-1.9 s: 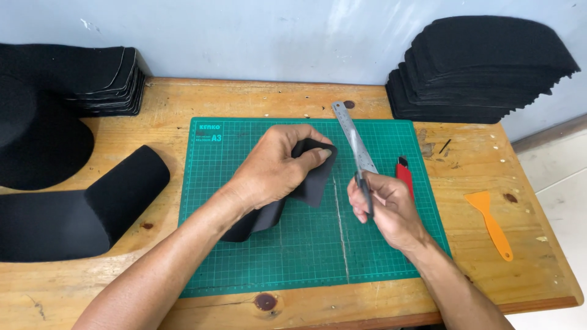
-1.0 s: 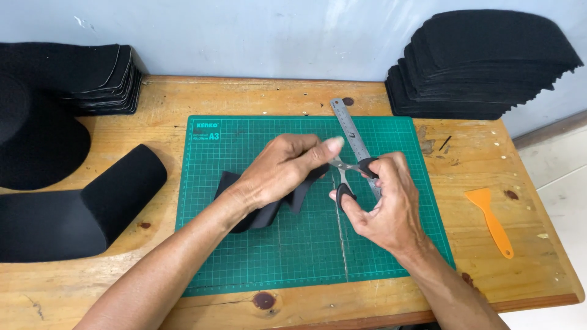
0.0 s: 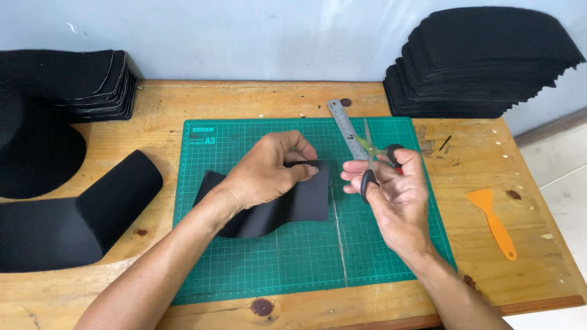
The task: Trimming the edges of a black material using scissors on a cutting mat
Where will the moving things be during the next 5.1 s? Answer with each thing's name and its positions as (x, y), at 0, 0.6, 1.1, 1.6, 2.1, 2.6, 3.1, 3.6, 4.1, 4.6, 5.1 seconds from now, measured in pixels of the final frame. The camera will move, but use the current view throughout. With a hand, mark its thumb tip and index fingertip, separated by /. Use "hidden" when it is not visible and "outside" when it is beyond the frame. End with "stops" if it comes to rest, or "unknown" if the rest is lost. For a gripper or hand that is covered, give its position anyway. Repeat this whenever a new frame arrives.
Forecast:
black-handled scissors: (375, 158) (405, 145) (367, 159) (369, 159) (368, 166) (339, 183) (339, 185) (337, 186) stops
black material strip: (270, 207) (281, 210) (286, 216) (284, 180) (296, 182) (282, 182) (282, 182) (280, 184) stops
left hand: (309, 174)/(314, 162) (319, 172)/(323, 159) (326, 180)/(334, 174) (352, 185)/(323, 161) (326, 164)/(330, 163) (312, 159)/(318, 162) (312, 158)/(318, 159) (311, 163)/(315, 166) stops
right hand: (356, 181)/(381, 156) (380, 159)/(401, 147) (350, 176)/(372, 158) (347, 178)/(371, 159) (353, 181)/(356, 173) (335, 201)/(337, 213) (335, 204)/(337, 216) (334, 206)/(336, 217) stops

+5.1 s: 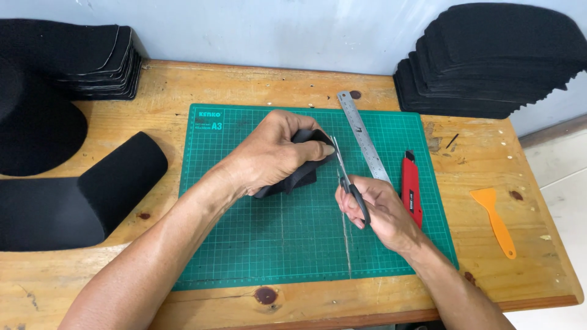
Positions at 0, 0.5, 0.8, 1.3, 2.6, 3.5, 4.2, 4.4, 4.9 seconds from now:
black-handled scissors: (348, 181) (345, 178) (346, 179) (347, 182) (375, 160) (358, 168) (356, 167) (367, 165) (355, 174)
black material strip: (293, 176) (292, 175) (292, 175) (291, 176) (306, 194) (319, 216) (314, 194) (316, 191) (311, 200)
left hand: (326, 156)/(331, 159) (326, 155)/(331, 159) (327, 153)/(332, 156) (323, 154)/(328, 158) (309, 173)/(307, 162) (331, 187)/(326, 145) (335, 134)/(321, 123) (338, 135)/(332, 121) (336, 136)/(331, 123)
right hand: (343, 198)/(344, 211) (341, 198)/(346, 211) (340, 199)/(344, 212) (342, 199)/(347, 215) (364, 185)/(372, 162) (338, 193)/(359, 166) (338, 193)/(355, 174) (349, 184)/(358, 176) (342, 190)/(354, 205)

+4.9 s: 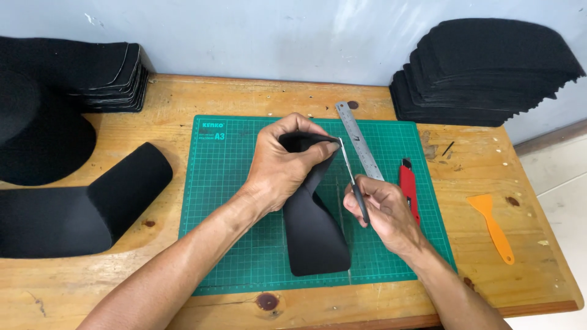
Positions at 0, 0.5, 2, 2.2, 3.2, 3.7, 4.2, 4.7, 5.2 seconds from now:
black material strip: (310, 207) (310, 210) (329, 226) (330, 227) (331, 226) (326, 226) (316, 221) (306, 220) (304, 221)
left hand: (334, 145)/(329, 133) (334, 147)/(327, 134) (349, 154)/(338, 144) (349, 155)/(338, 145) (350, 156)/(338, 147) (353, 159)/(343, 148) (349, 159)/(341, 146) (343, 160)/(339, 145) (343, 159)/(338, 146)
right hand: (340, 198)/(352, 212) (340, 198)/(354, 215) (341, 201)/(344, 215) (341, 200)/(344, 215) (335, 193)/(339, 208) (341, 202)/(343, 215) stops

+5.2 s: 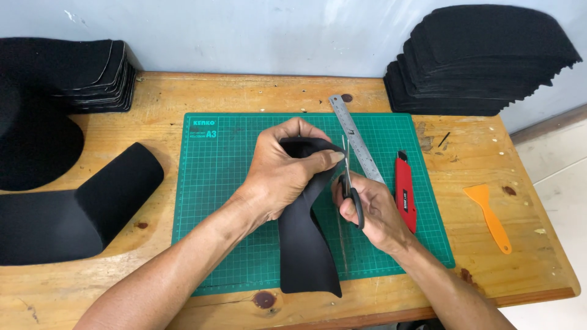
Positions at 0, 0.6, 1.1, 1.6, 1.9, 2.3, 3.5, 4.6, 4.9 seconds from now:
black-handled scissors: (349, 181) (347, 183) (345, 185) (342, 186) (342, 187) (341, 188) (339, 190) (357, 168) (350, 173)
black material strip: (298, 218) (291, 215) (278, 213) (271, 211) (267, 211) (264, 212) (255, 212) (315, 216) (319, 216)
left hand: (335, 154)/(330, 140) (336, 155)/(331, 139) (326, 157)/(325, 140) (324, 157)/(323, 141) (322, 161)/(323, 142) (322, 164)/(318, 143) (318, 168)/(317, 147) (334, 141)/(329, 129) (335, 145)/(330, 134)
right hand: (337, 201)/(340, 214) (336, 204)/(340, 218) (333, 205)/(339, 217) (332, 206)/(338, 219) (329, 209)/(339, 220) (330, 211)/(339, 223) (327, 211)/(343, 224) (347, 180)/(346, 199) (337, 184)/(344, 204)

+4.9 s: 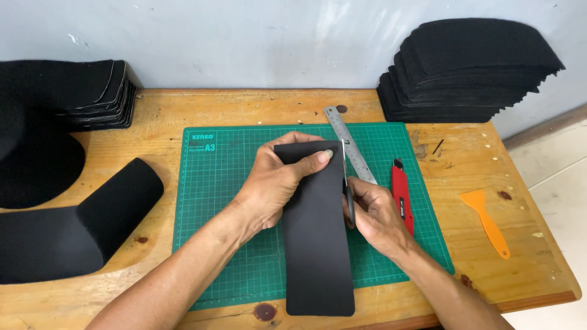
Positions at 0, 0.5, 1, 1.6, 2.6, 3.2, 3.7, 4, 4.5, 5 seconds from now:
black material strip: (316, 226) (319, 225) (311, 231) (305, 234) (294, 231) (299, 232) (301, 232) (300, 231) stops
right hand: (333, 194)/(342, 214) (334, 196)/(341, 217) (333, 201)/(338, 219) (333, 198)/(333, 213) (332, 204)/(339, 223) (330, 206)/(339, 224) (333, 204)/(337, 223) (332, 205)/(338, 224) (330, 205)/(339, 227) (332, 209)/(341, 228)

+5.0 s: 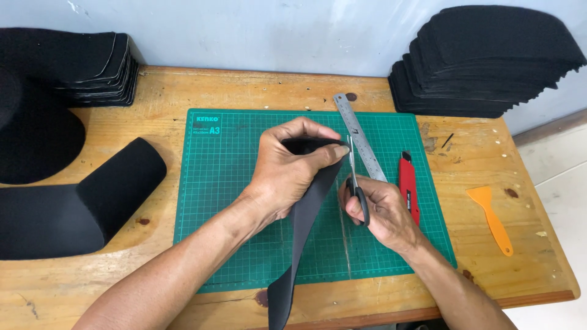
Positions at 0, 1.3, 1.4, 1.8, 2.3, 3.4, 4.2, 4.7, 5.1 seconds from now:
black-handled scissors: (355, 180) (355, 182) (355, 182) (354, 185) (356, 184) (354, 186) (352, 186) (373, 167) (379, 160)
black material strip: (304, 222) (299, 223) (297, 223) (287, 217) (294, 222) (281, 214) (268, 211) (297, 198) (322, 216)
left hand: (347, 151)/(342, 135) (345, 153)/(343, 138) (344, 153)/(342, 137) (342, 155)/(341, 141) (346, 157)/(343, 143) (339, 157)/(337, 141) (331, 157)/(327, 139) (326, 129)/(327, 117) (339, 131)/(333, 121)
right hand: (341, 199)/(348, 218) (343, 202)/(351, 217) (343, 203)/(349, 218) (341, 205)/(350, 220) (343, 205)/(350, 217) (347, 205)/(348, 219) (341, 205)/(348, 217) (362, 185)/(363, 206) (365, 176)/(363, 195)

